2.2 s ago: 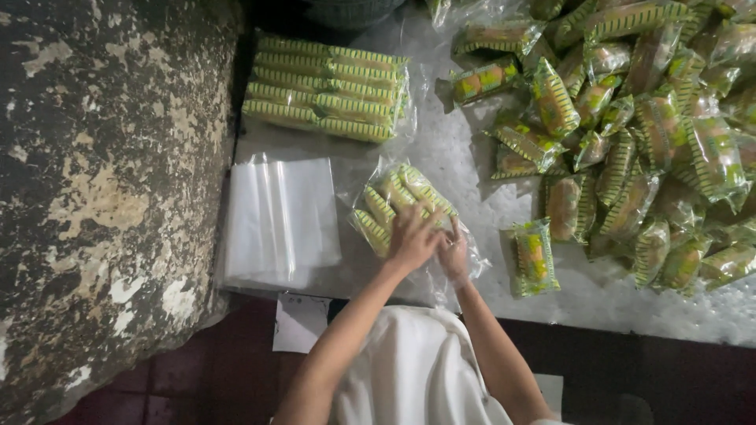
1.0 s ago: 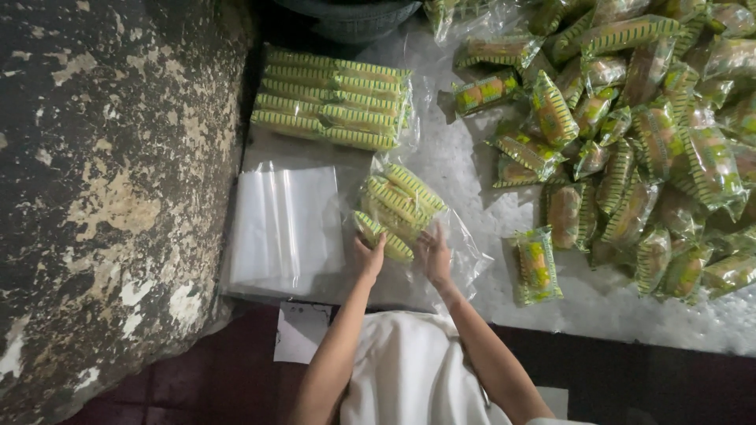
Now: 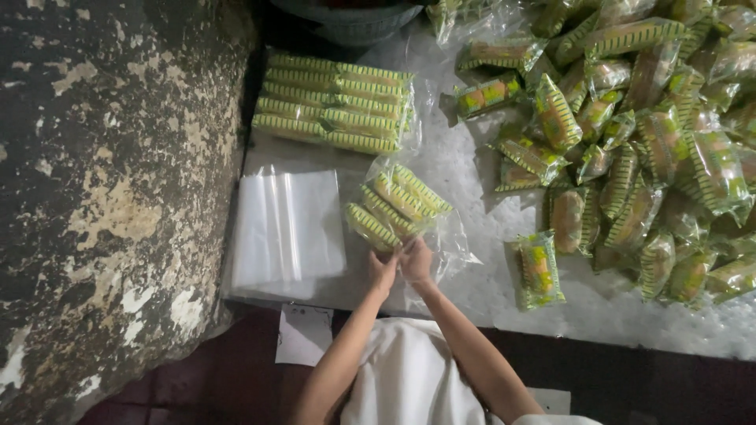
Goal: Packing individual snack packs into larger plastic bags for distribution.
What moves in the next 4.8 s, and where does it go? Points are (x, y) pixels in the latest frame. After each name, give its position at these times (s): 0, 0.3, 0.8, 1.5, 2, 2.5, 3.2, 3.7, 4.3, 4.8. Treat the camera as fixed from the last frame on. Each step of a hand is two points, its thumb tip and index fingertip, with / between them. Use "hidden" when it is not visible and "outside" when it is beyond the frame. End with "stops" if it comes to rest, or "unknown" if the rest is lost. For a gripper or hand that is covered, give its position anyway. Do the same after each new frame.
clear plastic bag with snack packs: (408, 220) (406, 216) (403, 215) (409, 218) (406, 217) (402, 219) (395, 220) (393, 222) (398, 233) (409, 246)
green striped snack pack: (537, 269) (537, 269) (537, 269) (537, 269) (536, 271) (506, 287) (415, 236) (402, 236) (395, 233) (404, 246)
left hand: (401, 240)/(371, 245) (388, 236)/(348, 242) (438, 237)/(438, 217) (382, 208)/(367, 185) (465, 302)/(458, 257) (441, 253)/(437, 241) (454, 277)/(453, 267) (365, 163)/(347, 159) (382, 215)/(352, 208) (385, 218)/(355, 204)
right hand: (394, 246)/(402, 243) (433, 233)/(444, 223) (433, 209)/(434, 198) (405, 244)/(402, 237) (541, 278)/(571, 293) (499, 311)/(518, 298) (432, 261)/(437, 251) (413, 262)/(419, 241) (406, 241)/(408, 227) (416, 271)/(423, 266)

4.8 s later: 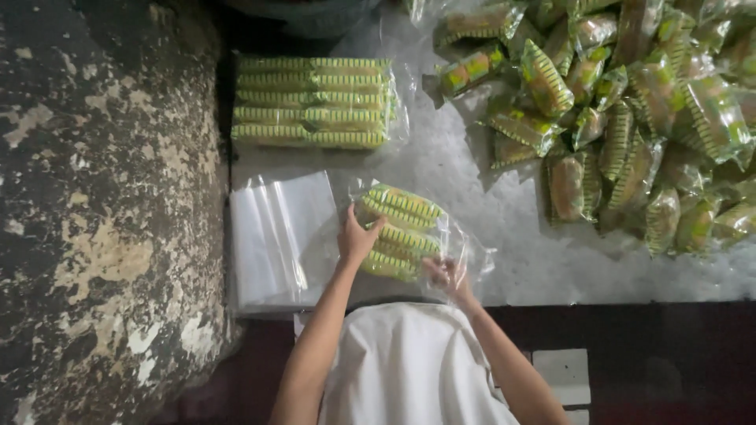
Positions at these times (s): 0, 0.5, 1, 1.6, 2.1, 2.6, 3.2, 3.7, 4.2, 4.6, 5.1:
green striped snack pack: (409, 240) (408, 234) (398, 223) (405, 220) (404, 221) (400, 220) (405, 226) (424, 240) (442, 252) (428, 240) (420, 243)
left hand: (386, 216)/(353, 205) (383, 215)/(354, 201) (363, 220)/(320, 217) (371, 233)/(334, 232) (399, 215)/(388, 197) (391, 222)/(387, 199) (394, 214)/(382, 191) (381, 191)/(362, 181) (380, 193)/(367, 198) (390, 216)/(376, 214) (378, 210)/(347, 202)
right hand: (425, 263)/(431, 257) (415, 263)/(419, 256) (415, 261)/(419, 255) (401, 270)/(401, 263) (421, 248)/(422, 237) (417, 228)/(419, 231) (435, 259)/(447, 241) (432, 276)/(447, 249) (463, 277)/(476, 253) (442, 252)/(443, 228) (444, 264)/(456, 239)

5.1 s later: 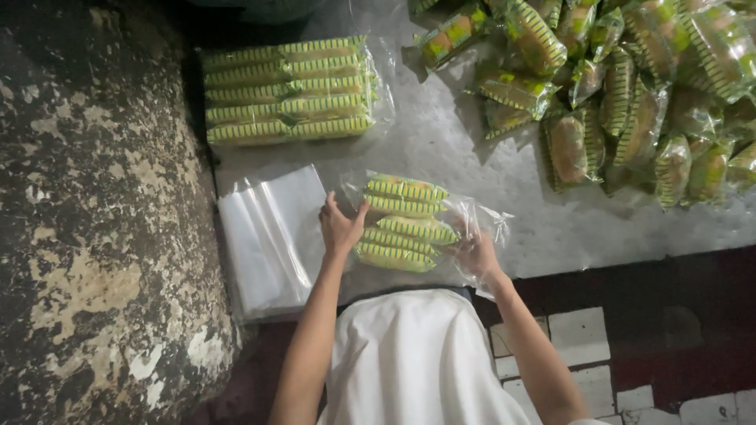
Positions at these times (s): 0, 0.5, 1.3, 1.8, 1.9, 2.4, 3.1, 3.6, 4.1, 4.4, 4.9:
green striped snack pack: (418, 230) (409, 230) (405, 225) (401, 227) (401, 228) (399, 227) (396, 206) (400, 201) (394, 216) (388, 222) (380, 228)
left hand: (370, 202)/(338, 197) (403, 213)/(355, 191) (404, 217)/(381, 185) (425, 236)/(408, 200) (427, 237)/(412, 201) (438, 223)/(427, 184) (395, 214)/(338, 221) (409, 218)/(346, 213) (432, 215)/(425, 185) (436, 198)/(426, 184) (425, 223)/(410, 191)
right hand: (446, 248)/(455, 220) (426, 243)/(425, 230) (435, 240)/(429, 226) (435, 223)/(435, 214) (432, 220)/(430, 212) (433, 242)/(428, 224) (404, 266)/(410, 254) (416, 252)/(418, 240) (439, 209)/(444, 206) (435, 213)/(438, 214) (421, 225)/(419, 223)

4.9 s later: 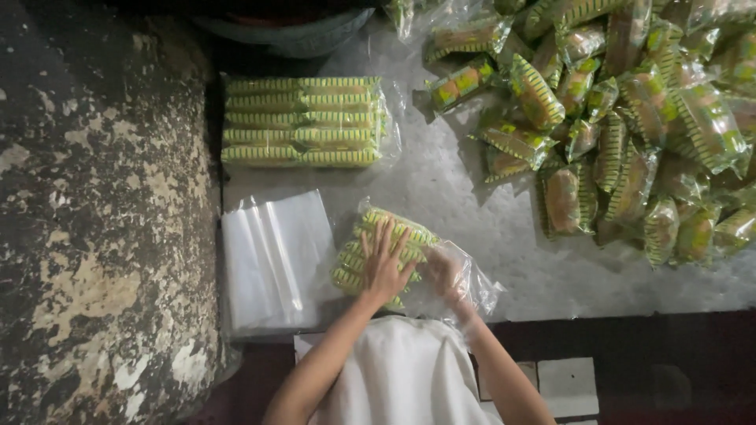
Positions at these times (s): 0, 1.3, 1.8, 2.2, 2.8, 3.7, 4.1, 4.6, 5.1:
clear plastic bag with snack packs: (404, 264) (399, 232) (400, 230) (397, 238) stops
green striped snack pack: (378, 256) (380, 214) stops
green striped snack pack: (516, 142) (516, 142) (515, 140) (392, 202) (513, 217) (466, 195) (470, 187) (479, 203) (523, 227)
green striped snack pack: (509, 165) (509, 165) (509, 165) (509, 165) (500, 163) (485, 163) (487, 163) (490, 179) (537, 205)
green and orange snack pack: (462, 84) (462, 84) (462, 84) (462, 84) (462, 84) (462, 84) (461, 91) (491, 169) (546, 195)
green striped snack pack: (536, 93) (536, 93) (536, 93) (536, 93) (536, 93) (536, 93) (536, 93) (536, 93) (509, 145)
left hand: (422, 256)/(411, 224) (383, 240)/(334, 228) (384, 239)/(353, 223) (403, 198)/(382, 208) (483, 219)/(475, 183) (445, 154)/(474, 146) (447, 122)/(450, 91) (460, 157)/(486, 145) (508, 153)/(482, 139)
right hand: (418, 257)/(417, 255) (420, 288)/(415, 286) (513, 148)/(547, 147) (409, 238)/(429, 210) (557, 244)/(562, 229) (533, 180)/(514, 161) (532, 188)/(526, 170) (528, 213)/(513, 179) (603, 234)/(569, 212)

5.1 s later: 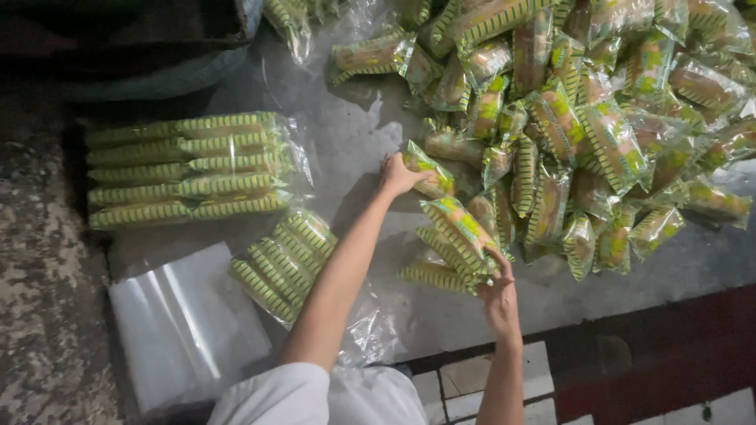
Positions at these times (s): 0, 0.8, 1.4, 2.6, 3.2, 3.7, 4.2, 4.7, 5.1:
green striped snack pack: (283, 267) (283, 267) (288, 260) (295, 291) stops
green striped snack pack: (437, 277) (353, 282) (387, 389) (347, 341) (349, 370) (347, 351) (353, 332) (365, 353) (372, 322)
green striped snack pack: (449, 253) (338, 316) (418, 364) (336, 399) outside (362, 376) (372, 355) (349, 396) (337, 350)
green and orange snack pack: (463, 233) (343, 313) (447, 340) (341, 391) (343, 423) (359, 368) (367, 347) (353, 379) (328, 336)
green striped snack pack: (428, 172) (306, 380) (477, 424) outside outside outside (345, 423) outside (306, 391)
left hand: (431, 176)/(405, 160) (324, 340)/(310, 311) (304, 306)/(295, 267) (292, 373)/(292, 349) (320, 340)/(317, 322) (311, 385)/(300, 350) (338, 383)/(333, 365) (317, 367)/(300, 342) (362, 414)/(365, 372)
right hand: (517, 278)/(489, 245) (375, 324)/(388, 311) (497, 419)/(500, 385) (370, 400)/(381, 386) (375, 422)/(385, 404) (386, 377)/(397, 383) (391, 358)/(397, 359) (358, 399)/(371, 373) (359, 365)/(361, 352)

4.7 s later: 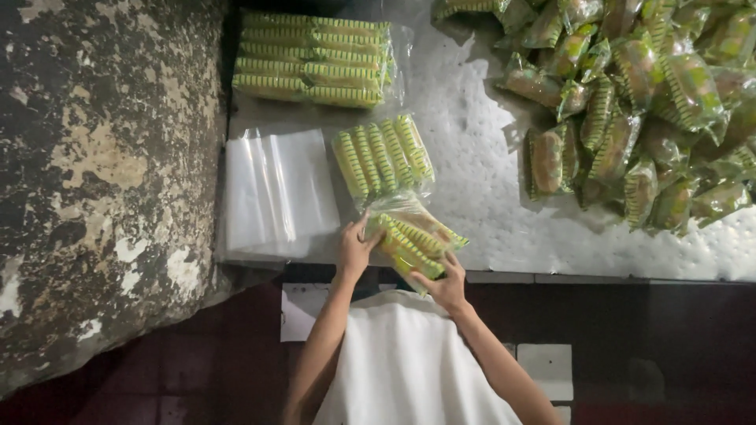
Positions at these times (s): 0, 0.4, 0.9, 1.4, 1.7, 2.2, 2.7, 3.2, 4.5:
clear plastic bag with snack packs: (387, 179) (388, 189) (375, 196) (382, 191) (382, 191) (382, 189) (388, 192) (396, 189) (394, 182)
green striped snack pack: (382, 157) (375, 159) (360, 165) (370, 154) (369, 154) (373, 154) (380, 157) (385, 154) (382, 147)
green striped snack pack: (416, 238) (402, 219) hidden hidden hidden hidden hidden hidden hidden
green and orange snack pack: (410, 250) (388, 225) hidden hidden hidden hidden hidden hidden hidden
green striped snack pack: (405, 262) (376, 232) hidden hidden hidden hidden hidden hidden hidden
left hand: (383, 231)/(367, 217) (415, 276)/(423, 244) (432, 233)/(429, 225) (450, 294)/(456, 258) (408, 284)/(416, 237) (397, 247)/(412, 231) (394, 250)/(417, 229) (411, 261)/(422, 230) (404, 275)/(413, 255)
right hand: (410, 272)/(426, 252) (408, 261)/(413, 248) (385, 284)/(387, 271) (399, 285)/(394, 263) (391, 284)/(390, 259) (394, 286)/(384, 266) (400, 283)/(394, 263) (402, 287)/(400, 264) (466, 243)/(468, 235)

